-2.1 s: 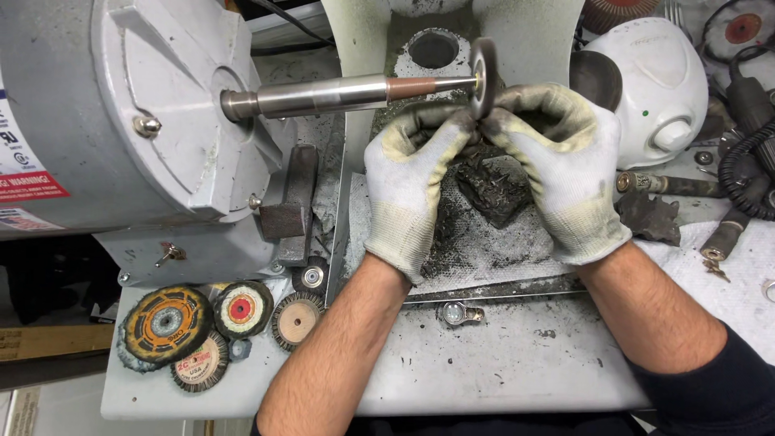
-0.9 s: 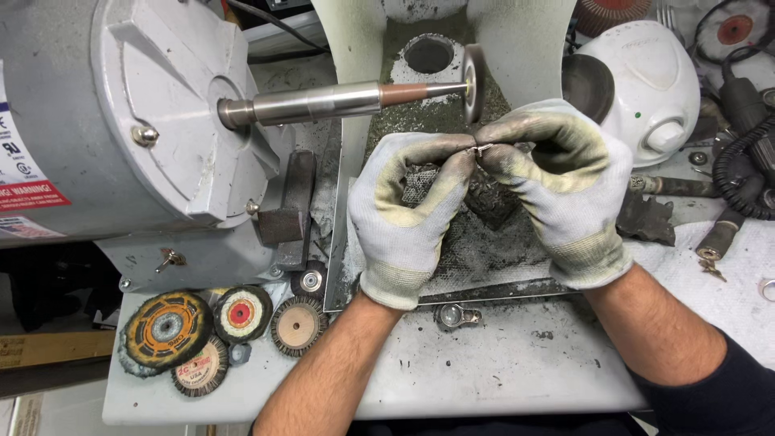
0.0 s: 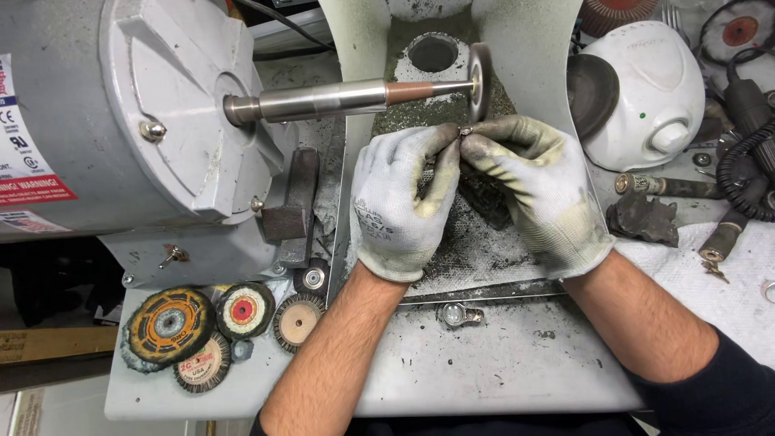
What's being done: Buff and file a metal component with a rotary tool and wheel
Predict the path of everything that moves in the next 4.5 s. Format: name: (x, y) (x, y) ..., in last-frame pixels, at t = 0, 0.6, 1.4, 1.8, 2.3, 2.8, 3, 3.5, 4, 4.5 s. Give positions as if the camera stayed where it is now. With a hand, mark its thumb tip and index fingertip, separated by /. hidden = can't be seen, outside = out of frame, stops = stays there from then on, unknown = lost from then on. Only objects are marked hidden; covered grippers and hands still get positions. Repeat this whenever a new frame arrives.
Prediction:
small silver ring: (465, 131) (469, 121) (469, 119) (466, 128) (475, 127) (475, 126) (477, 126) (482, 137) (470, 140) (469, 133)
left hand: (454, 147)/(450, 129) (460, 135)/(457, 118) (465, 134)/(456, 113) (457, 145)/(452, 125) (467, 140)/(462, 136) (465, 136)/(458, 135) (468, 136)/(460, 134) (475, 155)/(464, 143) (463, 146)/(460, 132) (455, 139)/(450, 131)
right hand: (469, 143)/(470, 135) (480, 133)/(484, 117) (480, 134)/(486, 117) (469, 142)/(472, 128) (483, 137)/(489, 127) (486, 129)/(486, 114) (489, 128)/(490, 115) (492, 144)/(494, 134) (482, 150)/(483, 133) (476, 143)/(487, 128)

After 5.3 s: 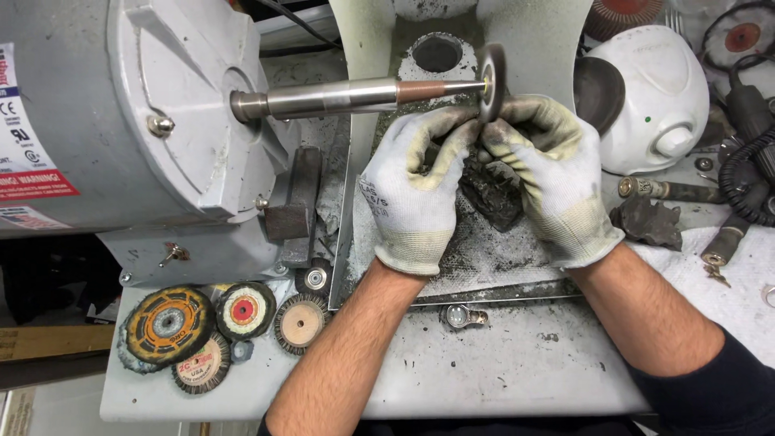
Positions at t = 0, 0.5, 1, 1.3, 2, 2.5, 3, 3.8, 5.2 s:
small silver ring: (482, 122) (497, 157) (506, 173) (474, 148) (477, 124) (477, 123) (482, 150) (474, 178) (507, 142)
left hand: (468, 126)/(467, 114) (479, 173)/(478, 152) (489, 196)/(485, 168) (463, 155)/(461, 143) (461, 130)/(457, 124) (461, 125)/(455, 118) (464, 159)/(465, 146) (457, 186)/(459, 170) (494, 162)/(491, 137)
right hand: (489, 127)/(492, 114) (505, 163)/(508, 150) (509, 174)/(504, 159) (485, 150)/(490, 145) (487, 129)/(495, 125) (491, 122)/(493, 122) (493, 152)/(503, 147) (482, 178)/(486, 172) (517, 143)/(512, 132)

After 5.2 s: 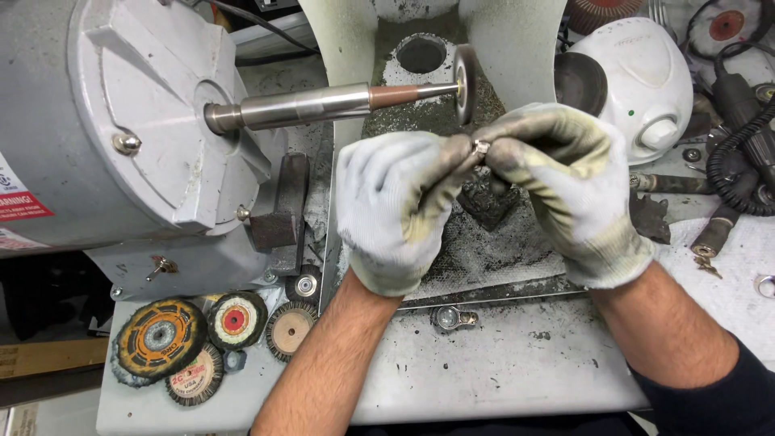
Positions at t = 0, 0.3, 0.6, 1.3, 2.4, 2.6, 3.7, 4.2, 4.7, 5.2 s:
small silver ring: (481, 148) (481, 163) (471, 150) (464, 158) (457, 145) (455, 139) (466, 146) (467, 161) (460, 151) (460, 130)
left hand: (467, 169)/(463, 144) (446, 197)/(455, 161) (458, 157)/(451, 153) (452, 157)/(453, 157) (450, 164)/(444, 143) (447, 154)/(439, 139) (453, 173)/(452, 149) (472, 177)/(459, 128) (449, 159)/(443, 152) (456, 145)/(452, 136)
right hand: (493, 147)/(488, 137) (492, 159)/(487, 149) (483, 152)/(490, 132) (479, 155)/(482, 143) (460, 155)/(464, 143) (460, 147)/(461, 138) (471, 154)/(471, 141) (482, 166)/(478, 157) (468, 159)/(472, 148) (479, 134)/(484, 130)

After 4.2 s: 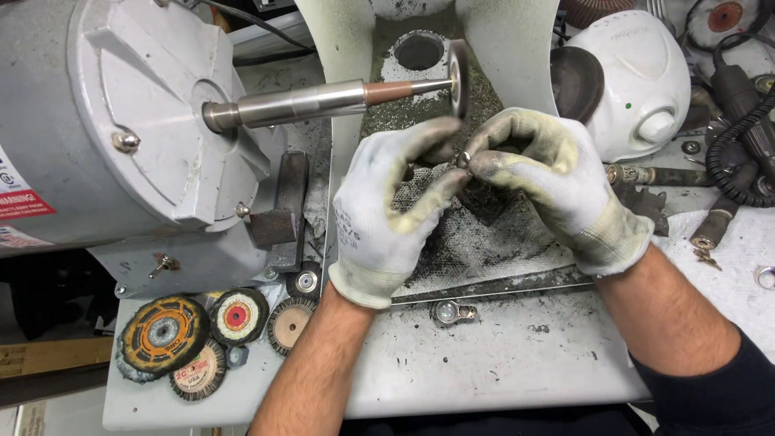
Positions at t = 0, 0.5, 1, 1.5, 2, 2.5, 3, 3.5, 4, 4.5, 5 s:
small silver ring: (463, 159) (455, 148) (455, 128) (456, 119) (461, 119) (460, 118) (478, 146) (460, 128) (466, 117) stops
left hand: (466, 174)/(452, 125) (443, 156)/(437, 150) (451, 142)/(447, 133) (449, 126)/(442, 116) (457, 132)/(447, 123) (454, 131)/(448, 118) (468, 167)/(456, 155) (460, 153)/(449, 138) (460, 129)/(453, 116) stops
right hand: (477, 163)/(473, 155) (463, 156)/(467, 145) (474, 130)/(479, 127) (472, 111)/(474, 111) (477, 113)/(480, 111) (476, 115)/(479, 111) (494, 145)/(503, 136) (473, 128)/(484, 129) (479, 109)/(483, 103) stops

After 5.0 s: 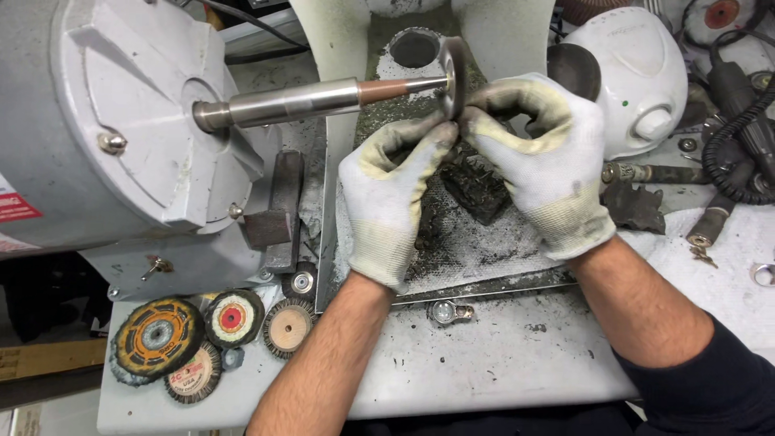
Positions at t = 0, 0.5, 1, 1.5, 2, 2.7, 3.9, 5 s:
small silver ring: (459, 119) (497, 174) (495, 177) (483, 185) (464, 191) (476, 263) (422, 296) (355, 318)
dark rotary handpiece with coiled cord: (736, 98) (736, 98) (736, 98) (736, 98) (736, 98) (736, 98) (736, 98) outside
left hand: (451, 131)/(442, 118) (491, 194)/(478, 172) (487, 192)/(476, 170) (476, 196)/(476, 171) (455, 200)/(454, 185) (469, 274)/(458, 260) (427, 301)/(419, 292) (361, 323)/(355, 313)
right hand: (469, 111)/(472, 106) (512, 191)/(521, 165) (506, 189)/(519, 164) (495, 188)/(512, 175) (471, 195)/(478, 179) (484, 269)/(485, 259) outside outside

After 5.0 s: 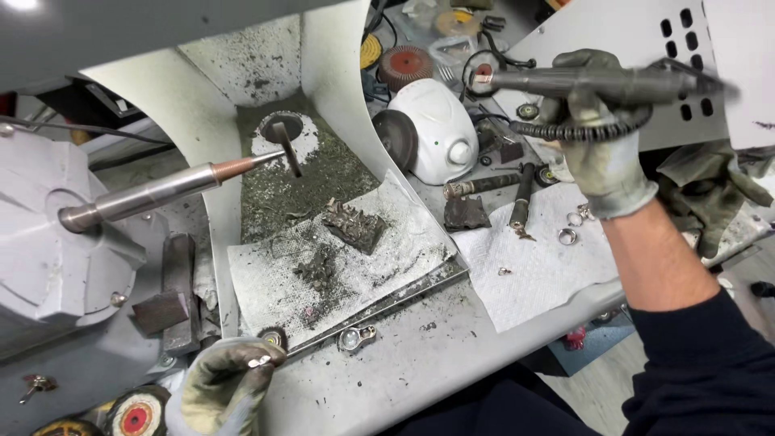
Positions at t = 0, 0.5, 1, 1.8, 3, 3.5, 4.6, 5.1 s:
dark rotary handpiece with coiled cord: (593, 85) (524, 208) (432, 234) (523, 368) (434, 241) (431, 243) (436, 246) (443, 253)
left hand: (264, 363)/(257, 357) (472, 256)/(472, 226) (402, 200)/(395, 162) (466, 425)/(465, 377) (329, 302)/(323, 291) (319, 301)/(314, 293) (344, 288)/(338, 276) (369, 271)/(355, 264)
right hand: (581, 91)/(581, 78) (496, 240)/(477, 182) (507, 267)/(481, 269) (522, 399)/(483, 329) (376, 228)/(386, 190) (376, 228)/(386, 188) (373, 240)/(378, 210) (381, 246)/(385, 220)

